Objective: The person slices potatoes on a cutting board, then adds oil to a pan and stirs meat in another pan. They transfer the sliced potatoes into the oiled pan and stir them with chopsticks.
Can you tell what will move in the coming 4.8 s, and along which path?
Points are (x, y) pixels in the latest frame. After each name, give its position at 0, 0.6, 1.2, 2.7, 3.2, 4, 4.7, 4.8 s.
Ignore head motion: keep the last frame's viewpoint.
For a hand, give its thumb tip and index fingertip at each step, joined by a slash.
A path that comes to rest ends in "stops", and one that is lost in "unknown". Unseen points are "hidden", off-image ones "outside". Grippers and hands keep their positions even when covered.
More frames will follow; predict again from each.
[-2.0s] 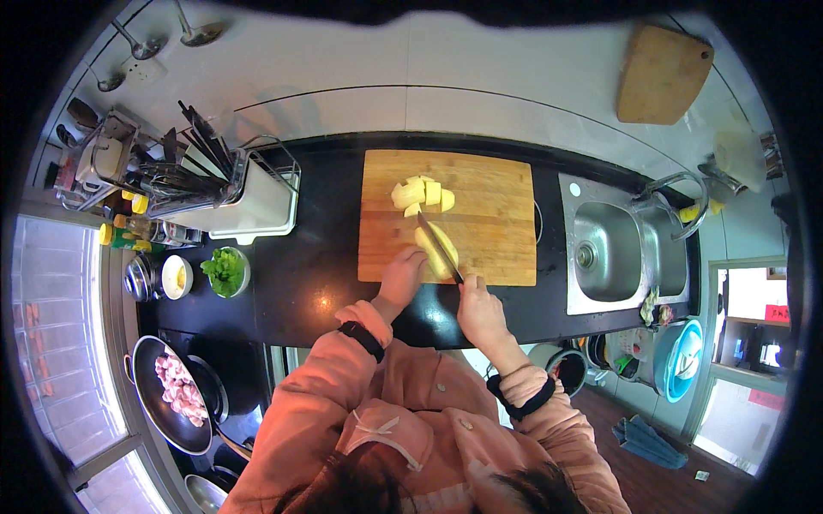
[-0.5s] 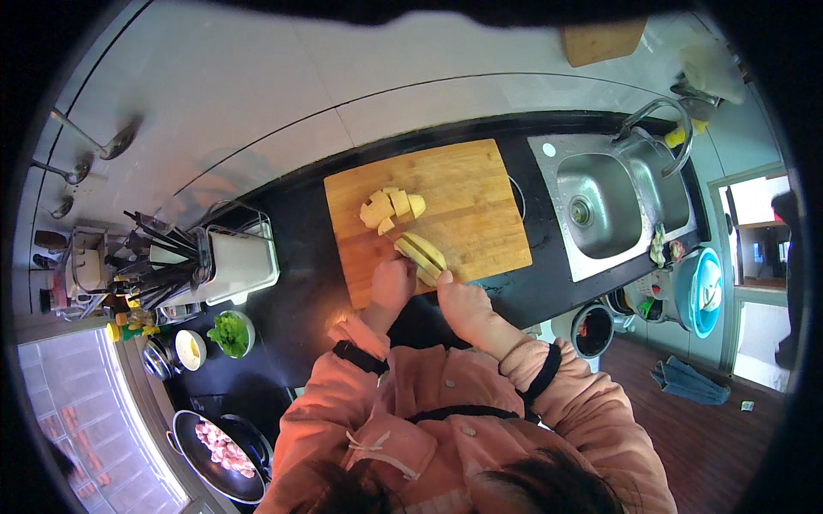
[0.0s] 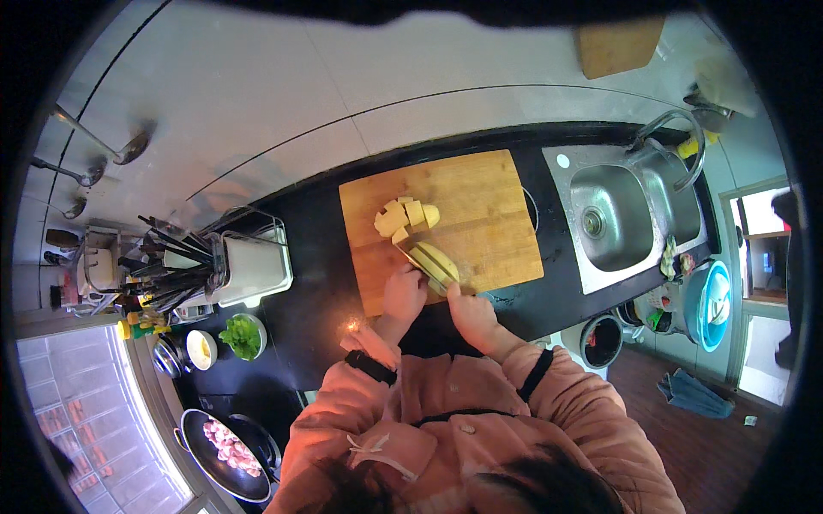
kitchen cleaver with dark handle: (437, 272) (438, 275) (441, 273) (471, 261) (469, 270) (459, 271) stops
left hand: (422, 281)/(424, 278) (424, 278)/(424, 276) (429, 275)/(428, 273) (447, 275)/(428, 250) (444, 274)/(436, 256) (438, 274)/(431, 257) (421, 287)/(414, 265) (422, 286)/(414, 265)
right hand: (456, 300)/(459, 294) (463, 304)/(455, 284) (469, 314)/(466, 297) (497, 300)/(506, 302) (494, 310)/(502, 311) (479, 300)/(482, 295) (481, 304)/(491, 303) (480, 305)/(491, 304)

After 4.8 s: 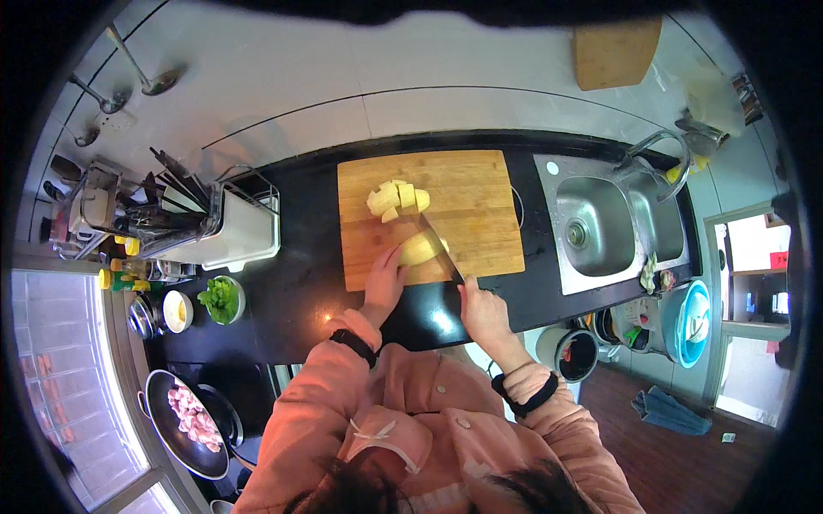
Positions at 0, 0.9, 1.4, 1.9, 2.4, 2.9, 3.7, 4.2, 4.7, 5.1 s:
kitchen cleaver with dark handle: (441, 251) (443, 242) (442, 240) (439, 234) (432, 236) (425, 244) (429, 241) (423, 242) (412, 257) (404, 253)
right hand: (462, 289)/(471, 290) (458, 290)/(467, 292) (454, 298)/(457, 294) (446, 295)/(449, 291) (455, 283)/(463, 284) (453, 291)/(460, 291) (456, 296)/(456, 292) (444, 285)/(451, 282) (442, 296)/(453, 296) (439, 295)/(446, 293)

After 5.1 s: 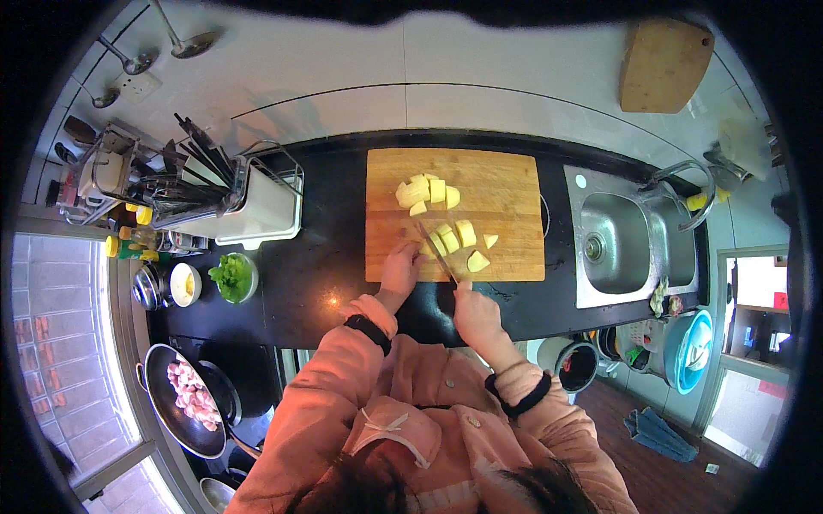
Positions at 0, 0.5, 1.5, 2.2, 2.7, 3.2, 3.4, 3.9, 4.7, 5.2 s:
kitchen cleaver with dark handle: (437, 253) (459, 240) (489, 213) (497, 206) (500, 217) stops
peeled potato half: (437, 243) (444, 234) (442, 215) (443, 225) stops
dark wok with meat pieces: (184, 400) (184, 400) (184, 400) (184, 400) (187, 399) (196, 404) (199, 394) (194, 393) stops
left hand: (422, 258)/(419, 248) (420, 241)/(417, 224) (450, 227)/(416, 184) (383, 353)/(363, 327) (258, 444)/(269, 438) (263, 425)/(271, 426) (266, 418)/(272, 417) (256, 428)/(269, 422) (252, 446)/(263, 441) (270, 438)/(268, 437)
right hand: (458, 295)/(465, 294) (479, 281)/(489, 284) (488, 256)/(494, 248) (485, 239)/(487, 217) (260, 442)/(271, 442) (262, 448)/(267, 450) (259, 450)/(265, 453) (260, 465)/(266, 465) (257, 456)/(266, 458) (260, 441)/(276, 439)

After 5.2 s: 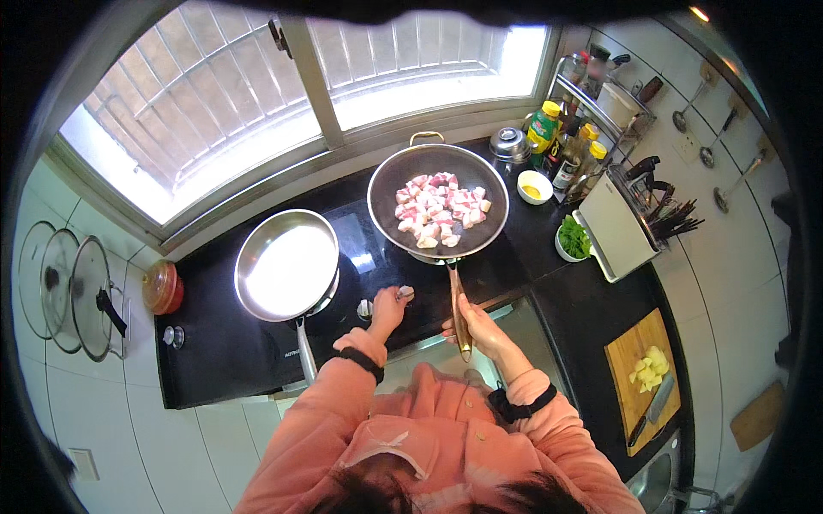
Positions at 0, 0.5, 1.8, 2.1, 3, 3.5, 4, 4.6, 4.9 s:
pale green dishcloth: outside outside outside outside outside outside outside (504, 404) (284, 288)
left hand: (406, 299)/(402, 296) (407, 289)/(400, 294) (399, 378)/(397, 362) (457, 302)/(457, 314) (431, 281)/(417, 304) (428, 289)/(423, 306) (395, 348)/(393, 339) (305, 406)/(299, 398) (319, 355)/(323, 351)
right hand: (461, 297)/(454, 313) (578, 324)/(567, 331) (435, 307)/(444, 313) (473, 317)/(468, 319) (581, 479)/(572, 482) outside outside (545, 358)/(520, 353) (312, 250)/(311, 253)

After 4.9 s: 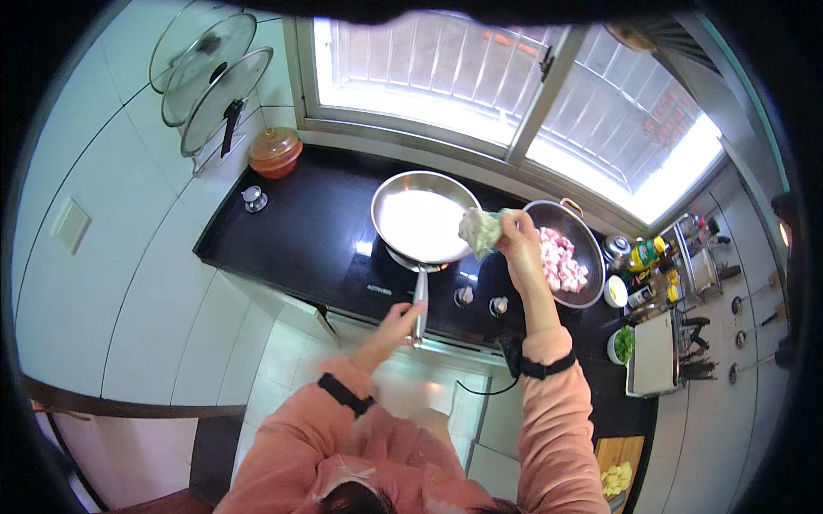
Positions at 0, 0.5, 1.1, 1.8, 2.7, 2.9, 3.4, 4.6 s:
pale green dishcloth: (484, 230) (408, 221) (411, 190) (421, 227) (418, 242) (410, 231) (411, 239) (421, 248)
left hand: (418, 304)/(412, 304) (412, 296)/(405, 281) (412, 299)/(403, 285) (408, 297)/(401, 282) (401, 295)/(395, 280) stops
right hand: (503, 221)/(497, 223) (417, 256)/(408, 241) (422, 213)/(412, 199) (435, 228)/(433, 228) (433, 259)/(432, 258) (427, 253)/(423, 252) (428, 252)/(427, 253) (441, 261)/(439, 263)

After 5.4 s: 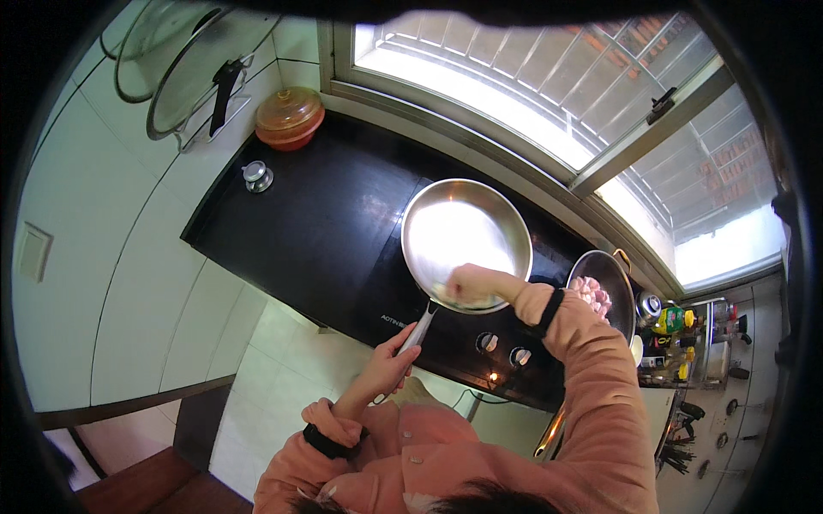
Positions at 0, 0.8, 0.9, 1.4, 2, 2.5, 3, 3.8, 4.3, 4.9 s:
stainless steel frying pan: (467, 245) (468, 246) (468, 246) (470, 247) (466, 246) (467, 246) (474, 248) (495, 260) stops
pale green dishcloth: (453, 293) (454, 294) (475, 295) (480, 304) (507, 217) (436, 276) (571, 374) (570, 437) (575, 461) outside
left hand: (419, 349)/(416, 323) (417, 349)/(413, 324) (418, 346)/(414, 322) (418, 346)/(415, 321) (418, 348)/(415, 323) (417, 347)/(416, 322) (395, 320)/(404, 320) (416, 410)/(405, 412) (486, 451)/(477, 449) (501, 485)/(495, 479)
right hand: (465, 294)/(459, 294) (475, 303)/(467, 303) (489, 300)/(484, 299) (486, 316)/(498, 310) (494, 217)/(493, 215) (447, 292)/(452, 290) (588, 390)/(588, 374) (560, 431)/(573, 424) (571, 455)/(582, 455) outside

